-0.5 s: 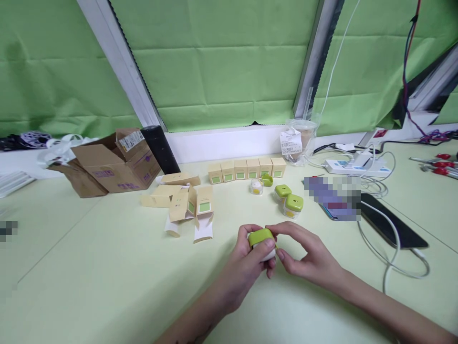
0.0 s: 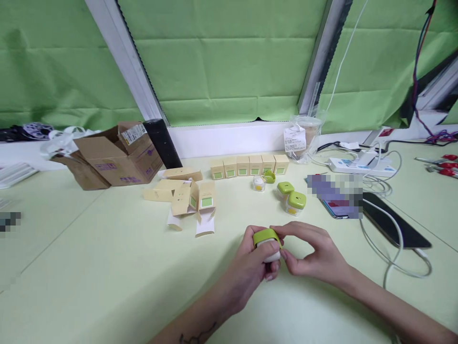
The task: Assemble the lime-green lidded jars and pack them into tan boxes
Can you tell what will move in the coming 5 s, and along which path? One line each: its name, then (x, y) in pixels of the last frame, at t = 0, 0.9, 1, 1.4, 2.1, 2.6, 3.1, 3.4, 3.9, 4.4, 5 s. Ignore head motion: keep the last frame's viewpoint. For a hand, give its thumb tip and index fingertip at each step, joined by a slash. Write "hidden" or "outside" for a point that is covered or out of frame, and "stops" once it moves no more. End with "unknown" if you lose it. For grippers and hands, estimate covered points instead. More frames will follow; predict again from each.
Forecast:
lime-green jar lid with loop: (266, 236) (272, 231) (268, 239) (267, 248) (287, 211) (307, 188) hidden hidden hidden hidden hidden
clear jar base: hidden (261, 249) (262, 257) (263, 262) (283, 223) hidden hidden hidden hidden hidden hidden
tan box with green label: (207, 199) (207, 199) (207, 199) (207, 199) (241, 209) (284, 231) (284, 228) (279, 227) (279, 224) (283, 226) (295, 225)
left hand: (282, 248)/(270, 239) (267, 264)/(262, 242) (268, 267)/(265, 242) (267, 278)/(260, 239) (240, 222)/(238, 203) (274, 261)/(277, 224) (279, 257)/(276, 219) (282, 254)/(267, 210) (289, 307)/(274, 205) (290, 280)/(270, 210) (297, 300)/(283, 265)
right hand: (286, 250)/(272, 232) (270, 244)/(265, 220) (267, 253)/(260, 227) (267, 267)/(257, 241) (281, 217)/(278, 203) (306, 198)/(303, 184) (293, 206)/(283, 205) (293, 201)/(274, 201) (292, 207)/(276, 201) (291, 209)/(277, 200) (291, 208)/(284, 211)

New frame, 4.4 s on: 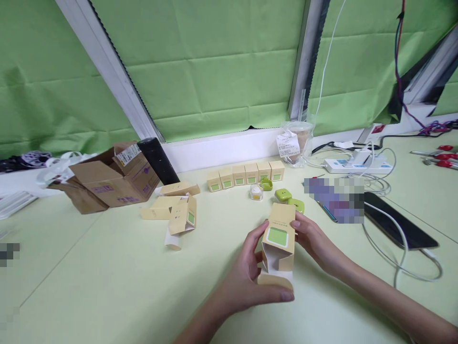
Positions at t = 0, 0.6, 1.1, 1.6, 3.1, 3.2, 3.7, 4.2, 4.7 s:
tan box with green label: (279, 242) (292, 240) (287, 248) (283, 260) (280, 256) (279, 254) (280, 261) (297, 165) (288, 170)
left hand: (291, 302)/(267, 223) (301, 322)/(284, 284) (293, 288)/(262, 251) (293, 291)/(261, 242) (273, 273)/(280, 246) (275, 273)/(282, 246) (291, 287)/(268, 233) (264, 262)/(248, 225) (200, 219)/(189, 203)
right hand: (289, 220)/(275, 212) (288, 220)/(282, 223) (285, 231)/(281, 229) (279, 250)/(267, 242) (282, 237)/(274, 232) (281, 236)/(272, 236) (273, 248)/(262, 232) (292, 167)/(292, 156) (290, 176)/(281, 162)

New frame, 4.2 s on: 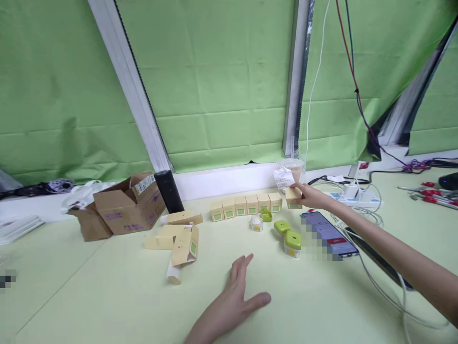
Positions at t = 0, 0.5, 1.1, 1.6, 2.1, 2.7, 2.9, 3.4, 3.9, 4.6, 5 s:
tan box with green label: (185, 247) (185, 247) (238, 255) (232, 264) (238, 248) stops
open tan box: (162, 238) (162, 238) (213, 234) (217, 232) stops
clear jar base: (256, 226) (256, 226) (255, 225) (267, 290) (272, 288) (272, 288) (272, 290) (271, 296) (272, 295) (271, 293) (269, 299)
white rounded insert: (256, 222) (256, 222) (261, 251) (267, 287) (272, 285) (272, 287) (271, 289) (269, 294) (270, 295) (270, 292) (268, 296)
lime-green jar lid: (293, 239) (293, 239) (293, 239) (293, 239) (293, 239) (294, 238) (291, 243) (284, 269) (284, 253) (277, 264) (275, 265)
clear jar base with pink contents: (292, 250) (292, 250) (292, 250) (292, 250) (292, 250) (292, 249) (290, 256) (283, 249) stops
yellow loop strap: hidden hidden hidden hidden hidden hidden (307, 244) (302, 264) (305, 256) hidden hidden
left hand: (266, 296)/(251, 256) (205, 248)/(196, 231) (238, 267)/(231, 258) (240, 261)/(234, 249) (275, 305)/(272, 279) (275, 306)/(271, 289) (276, 309)/(272, 288) (276, 311)/(268, 292) (276, 317)/(269, 301) (275, 313)/(271, 297) (276, 312)/(281, 301)
right hand: (290, 199)/(289, 189) (289, 207)/(279, 194) (253, 227)/(251, 220) (273, 300)/(261, 277) (278, 276)/(270, 275) (293, 246)/(297, 230) (290, 252)/(293, 239) (288, 281)/(281, 261) (287, 262)/(283, 250) (281, 261)/(278, 274) (279, 263)/(279, 277)

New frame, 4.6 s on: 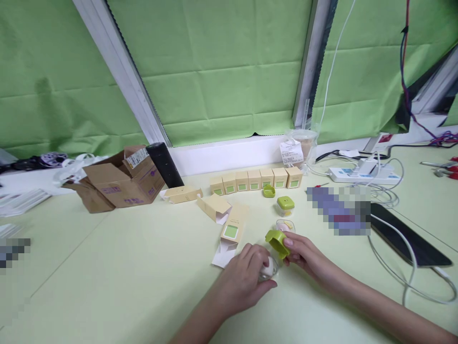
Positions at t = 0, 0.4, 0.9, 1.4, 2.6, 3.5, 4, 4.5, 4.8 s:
white rounded insert: (268, 268) (266, 272) (253, 244) (248, 270) (254, 278) (255, 285) (253, 284) (255, 269) (256, 260)
lime-green jar lid: (278, 243) (275, 244) (279, 240) (265, 244) (276, 259) (285, 257) (282, 269) (286, 284) (293, 293)
yellow loop strap: hidden hidden (295, 252) (292, 250) hidden hidden hidden (266, 271) (270, 274)
left hand: (272, 284)/(269, 270) (273, 285)/(279, 274) (255, 244)/(253, 236) (262, 245)/(260, 246) (262, 247)/(271, 264) (278, 269)/(273, 254) (276, 267)/(269, 268) (273, 275)/(268, 275) (280, 276)/(270, 277)
right hand: (282, 239)/(277, 250) (279, 240)/(278, 253) (286, 230)/(284, 251) (293, 238)/(282, 245) (281, 258)/(277, 263) (281, 259)/(287, 262) (275, 269)/(289, 271) (288, 306)/(280, 266) (295, 316)/(287, 271)

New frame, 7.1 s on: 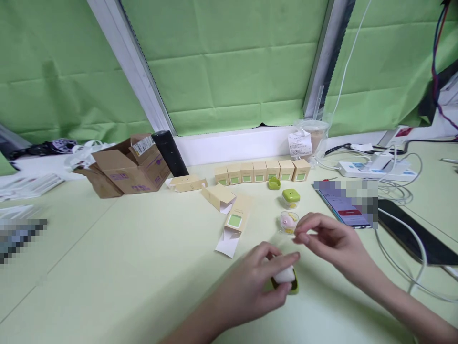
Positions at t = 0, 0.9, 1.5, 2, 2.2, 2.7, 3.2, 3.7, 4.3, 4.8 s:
clear jar base: hidden hidden hidden hidden hidden hidden (264, 258) (273, 259) (276, 270) (279, 277)
white rounded insert: (284, 274) (276, 278) (278, 280) (279, 284) (280, 286) (279, 278) (338, 213) (283, 240) hidden hidden
lime-green jar lid: (290, 285) (274, 261) (275, 261) (276, 265) (277, 267) (276, 261) (325, 212) (285, 231) (285, 262) (282, 265)
left hand: (286, 286)/(304, 255) (300, 288)/(289, 253) (292, 292)/(288, 249) (295, 295)/(289, 253) (297, 297)/(288, 253) (307, 296)/(286, 248) (268, 271)/(268, 236) (274, 278)/(274, 244) (284, 290)/(278, 261) (286, 295)/(264, 226)
right hand: (299, 239)/(299, 240) (288, 296)/(275, 269) (299, 280)/(277, 261) (296, 288)/(291, 269) (298, 289)/(299, 275) (299, 290)/(300, 250) (337, 217)/(331, 201) (286, 243)/(276, 221) (289, 279)/(278, 254) (287, 285)/(274, 260)

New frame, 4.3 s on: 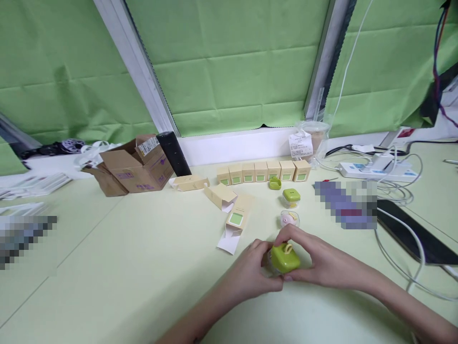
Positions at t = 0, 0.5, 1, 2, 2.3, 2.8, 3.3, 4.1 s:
tan box with green label: (238, 217) (238, 217) (241, 215) (276, 234) (280, 236) (273, 243) (257, 231) (257, 232)
lime-green jar lid: (285, 258) (282, 261) (283, 257) (297, 206) (289, 215) hidden hidden hidden
yellow loop strap: (288, 248) (282, 252) (284, 253) (312, 208) (301, 211) hidden hidden hidden
left hand: (284, 285)/(278, 258) (286, 288)/(265, 224) (245, 229)/(233, 209) (265, 254)/(267, 217) (273, 261)/(270, 222) (276, 252)/(272, 230) (261, 230)/(260, 219) (262, 239)/(254, 213)
right hand: (289, 275)/(278, 251) (287, 280)/(274, 257) (288, 280)/(275, 252) (303, 211)/(297, 202) (295, 225)/(294, 214) (289, 215)/(271, 228) (279, 303)/(276, 218) (280, 279)/(279, 263)

